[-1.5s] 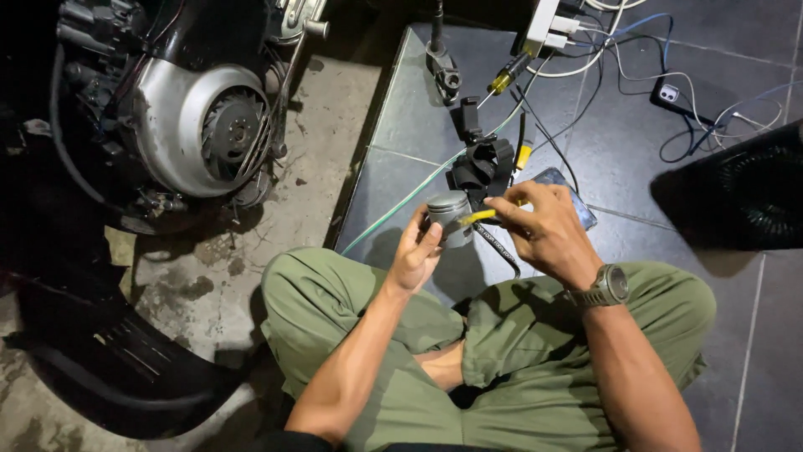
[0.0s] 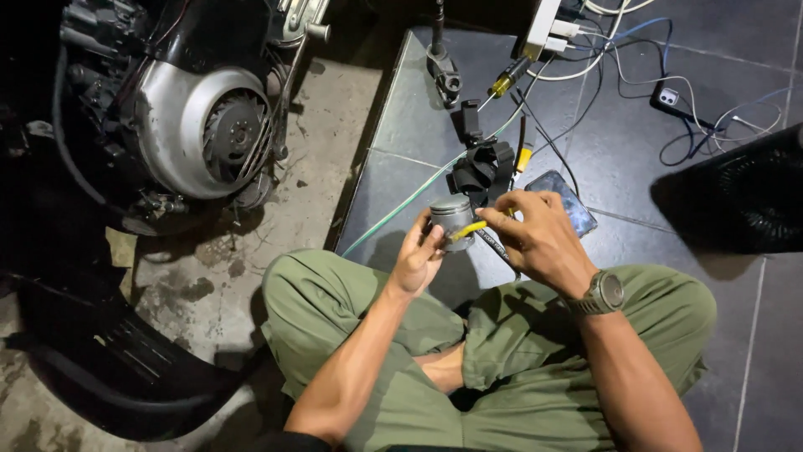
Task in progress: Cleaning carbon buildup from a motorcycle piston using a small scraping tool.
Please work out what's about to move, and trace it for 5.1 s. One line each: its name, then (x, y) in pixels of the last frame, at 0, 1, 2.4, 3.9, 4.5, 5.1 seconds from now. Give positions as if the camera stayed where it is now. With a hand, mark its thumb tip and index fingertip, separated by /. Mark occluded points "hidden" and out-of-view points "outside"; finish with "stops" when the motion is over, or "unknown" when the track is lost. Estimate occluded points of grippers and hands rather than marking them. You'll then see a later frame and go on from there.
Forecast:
small yellow-handled brush: (478, 226) (492, 214) (481, 224) (490, 220) (492, 217) (483, 224)
right hand: (501, 227)/(483, 218) (515, 223)/(498, 210) (508, 226)/(490, 215) (513, 226)/(496, 214) (517, 221)/(500, 212) (510, 228)/(491, 217)

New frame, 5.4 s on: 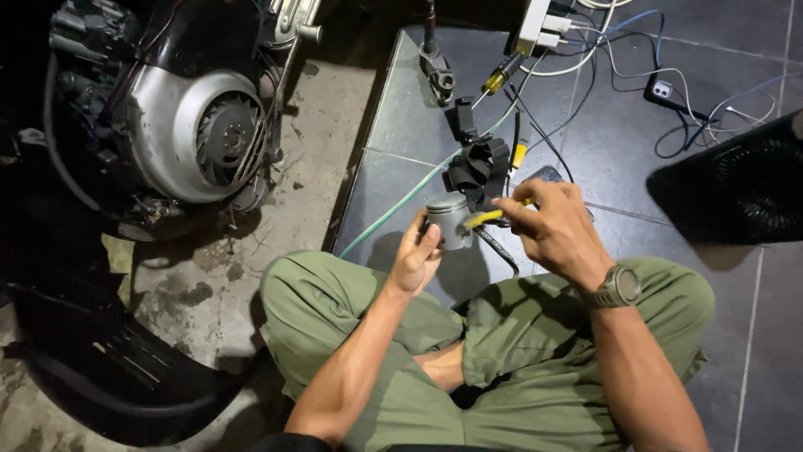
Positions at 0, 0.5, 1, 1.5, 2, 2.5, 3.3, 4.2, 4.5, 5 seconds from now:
small yellow-handled brush: (493, 215) (478, 224) (481, 222) (496, 210) (496, 211) (477, 222) (481, 218) (495, 205) (484, 214) (499, 201)
left hand: (435, 226)/(444, 201) (436, 226)/(444, 203) (437, 226)/(445, 202) (437, 225)/(446, 203) (434, 224)/(442, 199) (433, 222)/(442, 197) (439, 229)/(438, 203) (447, 227)/(439, 188) stops
right hand: (518, 219)/(501, 210) (507, 226)/(485, 214) (507, 223)/(486, 212) (518, 219)/(499, 206) (519, 217)/(501, 207) (504, 222)/(486, 214) (505, 220)/(489, 212) (517, 213)/(501, 203) (507, 217)/(490, 208) (518, 211)/(504, 199)

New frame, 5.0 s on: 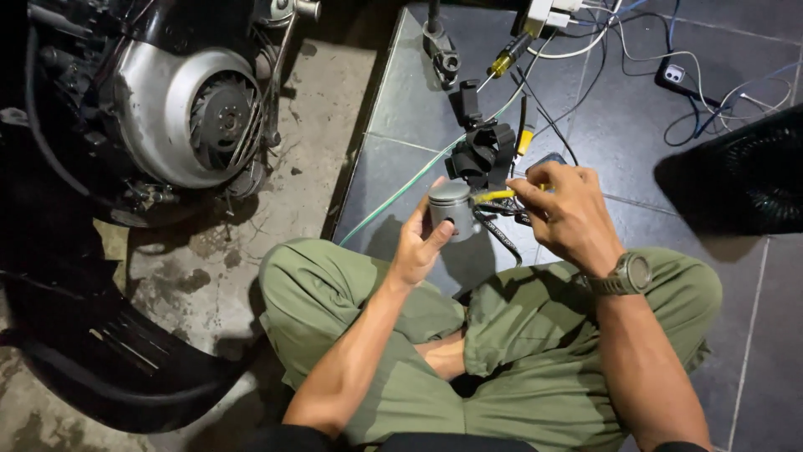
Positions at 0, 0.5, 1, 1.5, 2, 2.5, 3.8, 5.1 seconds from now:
small yellow-handled brush: (504, 193) (497, 200) (496, 201) (506, 195) (497, 200) (490, 201) (498, 198) (505, 196)
left hand: (453, 225)/(441, 179) (459, 226)/(447, 179) (458, 227)/(449, 183) (446, 223)/(451, 186) (441, 221)/(448, 183) (447, 223)/(447, 184) (467, 233)/(452, 190) (466, 232)/(443, 190)

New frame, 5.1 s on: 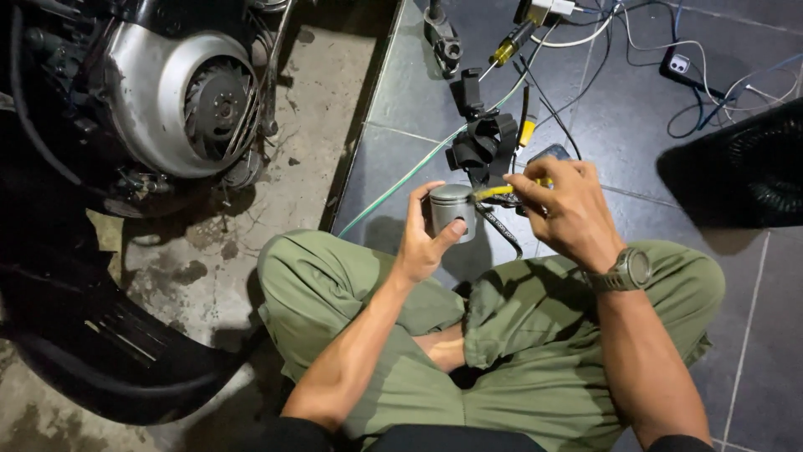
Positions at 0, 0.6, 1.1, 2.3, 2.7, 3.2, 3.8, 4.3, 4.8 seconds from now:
small yellow-handled brush: (506, 190) (492, 198) (506, 190) (509, 191) (507, 192) (500, 194) stops
left hand: (467, 225)/(444, 183) (471, 225)/(446, 183) (463, 222)/(440, 180) (450, 221)/(455, 180) (449, 221)/(453, 178) (453, 224)/(457, 181) (455, 226)/(454, 181) (468, 232)/(461, 185) (459, 224)/(451, 179)

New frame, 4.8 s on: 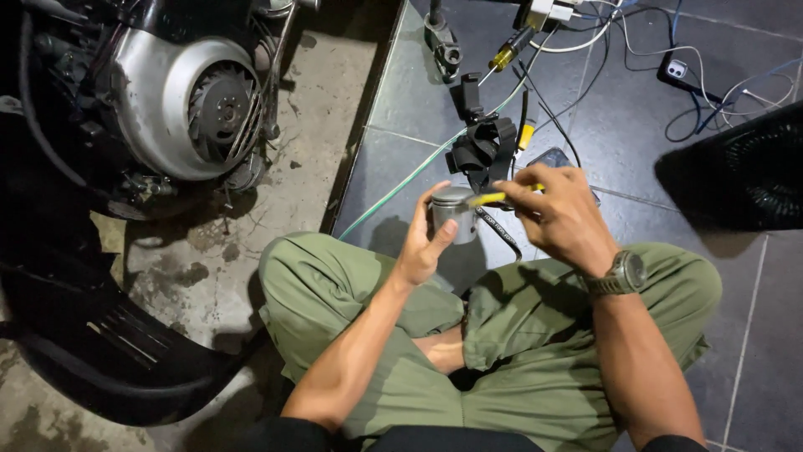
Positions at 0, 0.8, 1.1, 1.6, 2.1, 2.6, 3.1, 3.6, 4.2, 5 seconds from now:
small yellow-handled brush: (497, 197) (501, 189) (486, 196) (503, 186) (518, 181) (498, 189) (494, 194) (510, 181) (488, 193) (487, 197)
left hand: (459, 226)/(450, 181) (459, 226)/(445, 180) (459, 225)/(444, 180) (461, 223)/(444, 178) (460, 222)/(442, 177) (469, 225)/(448, 178) (466, 224)/(446, 180) (463, 221)/(440, 178) (474, 227)/(450, 183) (486, 229)/(454, 183)
right hand: (516, 205)/(502, 194) (520, 194)/(506, 186) (511, 200)/(494, 192) (525, 192)/(508, 185) (539, 191)/(520, 180) (521, 195)/(502, 189) (518, 196)/(502, 190) (531, 188)/(517, 179) (516, 195)/(497, 189) (516, 198)/(498, 193)

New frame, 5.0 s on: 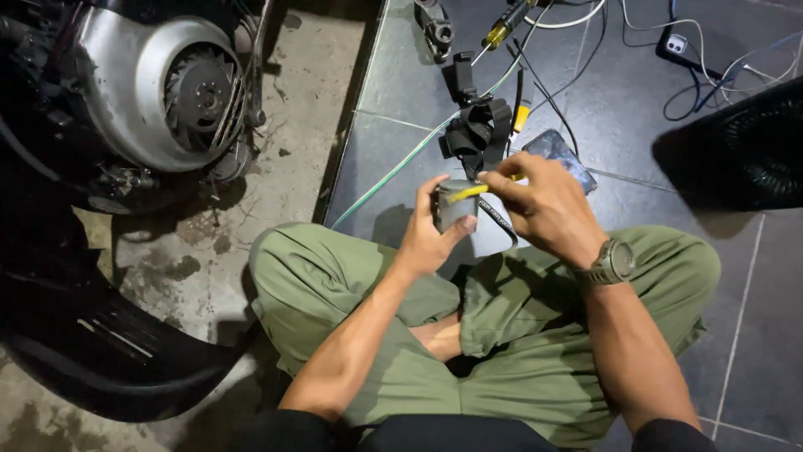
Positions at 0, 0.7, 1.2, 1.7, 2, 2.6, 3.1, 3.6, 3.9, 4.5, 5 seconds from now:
gray metal piston: (457, 207) (448, 200) (447, 199) (447, 200) (447, 197) (443, 199) (448, 200) (448, 205) (438, 199) stops
small yellow-handled brush: (481, 188) (508, 176) (485, 189) (490, 185) (484, 190) (510, 176) (511, 175) (481, 189) (506, 173) (481, 186) (506, 171)
left hand: (479, 221)/(447, 174) (471, 218)/(435, 169) (470, 219)/(434, 167) (470, 220)/(433, 167) (470, 219)/(433, 166) (470, 219)/(429, 170) (474, 218)/(432, 171) (467, 218)/(438, 171) (461, 216)/(428, 166) (466, 217)/(431, 170) (444, 213)/(431, 170)
right hand: (510, 189)/(492, 184) (530, 183)/(514, 176) (512, 193)/(494, 186) (514, 188)/(498, 182) (509, 192)/(494, 187) (531, 183)/(517, 177) (533, 185)/(516, 175) (510, 195)/(488, 185) (529, 182)/(508, 173) (508, 189)/(491, 180) (524, 179)/(511, 172)

